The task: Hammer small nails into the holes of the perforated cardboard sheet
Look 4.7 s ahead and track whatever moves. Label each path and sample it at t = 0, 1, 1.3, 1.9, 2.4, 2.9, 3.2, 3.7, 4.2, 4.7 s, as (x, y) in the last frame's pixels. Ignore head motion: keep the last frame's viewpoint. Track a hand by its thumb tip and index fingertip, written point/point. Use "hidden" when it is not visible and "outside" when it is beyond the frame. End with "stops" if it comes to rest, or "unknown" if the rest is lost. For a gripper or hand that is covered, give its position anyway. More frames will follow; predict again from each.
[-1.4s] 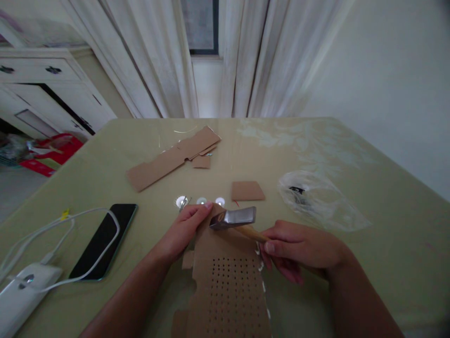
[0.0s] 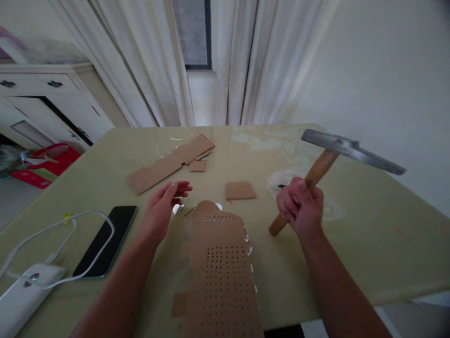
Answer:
small nail: hidden (185, 201) (185, 200) (205, 202) (221, 217) stops
left hand: (180, 183)/(188, 186) (182, 203)/(179, 207) (181, 202)/(180, 207) (202, 201)/(203, 197) (219, 215)/(222, 214) stops
right hand: (297, 180)/(297, 202) (296, 180)/(293, 201) (294, 183)/(290, 201) (294, 180)/(290, 200) (290, 183)/(287, 203) stops

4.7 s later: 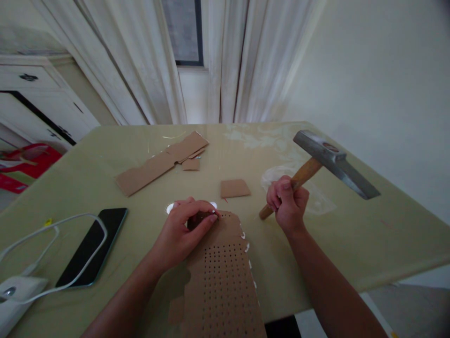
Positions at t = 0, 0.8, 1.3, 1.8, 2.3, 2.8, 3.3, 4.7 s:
wooden-handled hammer: (307, 170) (307, 171) (307, 170) (306, 169) (300, 171) (259, 205) (249, 197) (248, 211)
right hand: (283, 179)/(281, 198) (282, 180)/(281, 198) (283, 179)/(281, 199) (282, 179)/(280, 198) (292, 178)/(279, 192) (262, 217)/(279, 233) (251, 210)/(263, 226) (254, 217)/(266, 233)

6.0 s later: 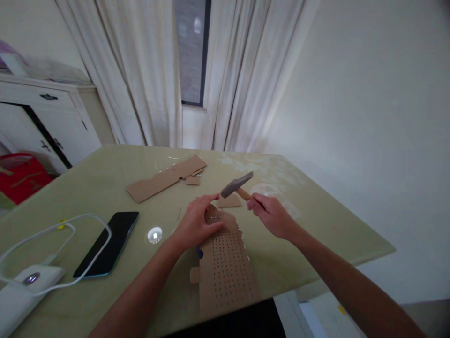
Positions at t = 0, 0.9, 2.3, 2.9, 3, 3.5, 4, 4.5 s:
wooden-handled hammer: (245, 196) (282, 180) (274, 178) stops
small nail: hidden hidden (205, 201) (222, 214) stops
left hand: (224, 220)/(220, 196) (182, 208)/(178, 213) (204, 194)/(200, 194) (216, 208)/(219, 208) (217, 208)/(221, 209) (216, 209)/(222, 208) stops
right hand: (246, 200)/(251, 211) (273, 183)/(268, 192) (263, 185)/(262, 191) stops

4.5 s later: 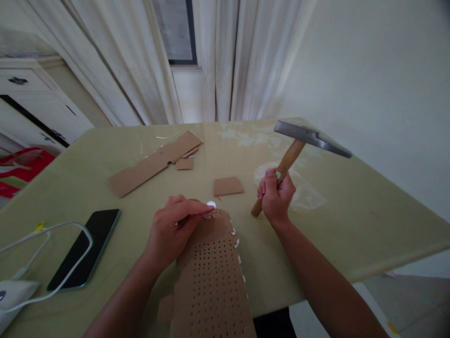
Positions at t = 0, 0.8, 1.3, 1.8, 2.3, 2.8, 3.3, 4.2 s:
wooden-handled hammer: (290, 157) (290, 156) (290, 156) (291, 156) (290, 156) (295, 170) (247, 202) (238, 193)
left hand: (204, 209)/(212, 208) (205, 213)/(213, 213) (205, 213)/(213, 214) (207, 214)/(213, 216) (208, 213)/(213, 215) (211, 214)/(214, 205) (213, 213)/(218, 211) (215, 214)/(219, 213)
right hand: (269, 169)/(269, 177) (269, 169)/(268, 177) (268, 169)/(268, 177) (268, 169)/(268, 177) (268, 169)/(268, 177) (279, 175)/(271, 186) (245, 207)/(263, 221) (232, 202)/(246, 217)

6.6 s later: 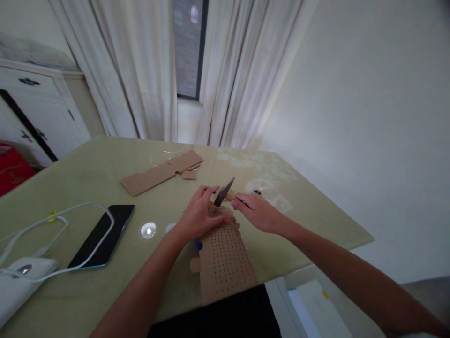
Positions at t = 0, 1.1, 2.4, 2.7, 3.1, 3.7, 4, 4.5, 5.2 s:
wooden-handled hammer: (232, 198) (279, 176) (250, 171) (251, 172) (271, 174) (273, 173) (271, 174) stops
small nail: hidden hidden (189, 202) (189, 201) (186, 186) (222, 202) (225, 205) stops
left hand: (226, 218)/(221, 189) (184, 214)/(184, 214) (186, 206)/(186, 208) (186, 209)/(187, 209) (187, 185)/(187, 183) (225, 195)/(220, 196) (224, 200)/(222, 201) (223, 203)/(222, 205) (223, 204)/(223, 205)
right hand: (231, 203)/(236, 213) (275, 175)/(267, 183) (243, 182)/(248, 192) (244, 180)/(246, 190) (260, 177)/(259, 180) (260, 176)/(258, 180) (259, 177)/(256, 180) (258, 177)/(255, 181) (256, 178)/(253, 182)

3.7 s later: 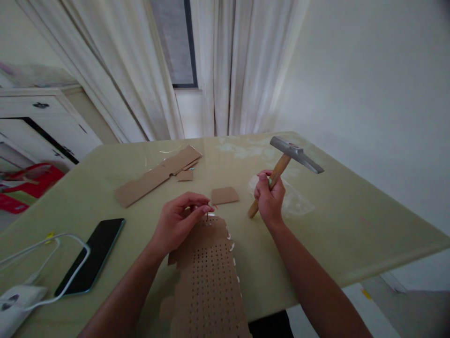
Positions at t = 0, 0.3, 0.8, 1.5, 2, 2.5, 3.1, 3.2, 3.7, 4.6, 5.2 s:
wooden-handled hammer: (280, 167) (276, 169) (276, 169) (272, 171) (273, 170) (244, 206) (237, 214) (238, 207) (232, 217) (235, 207) (239, 205)
small nail: (207, 215) (212, 217) (213, 221) (213, 221) (215, 221) (218, 221) (218, 222) stops
left hand: (210, 206)/(207, 205) (211, 211)/(211, 212) (212, 214)/(212, 215) (211, 215)/(212, 216) (214, 219)/(213, 219) (217, 221)/(217, 221) stops
right hand: (261, 173)/(261, 177) (259, 174)/(258, 178) (257, 175)/(256, 179) (254, 177)/(253, 181) (264, 176)/(257, 185) (244, 218)/(254, 231) (240, 221)/(251, 237) (240, 217)/(252, 235) (233, 223)/(260, 242) (232, 217)/(261, 235) (236, 218)/(262, 238)

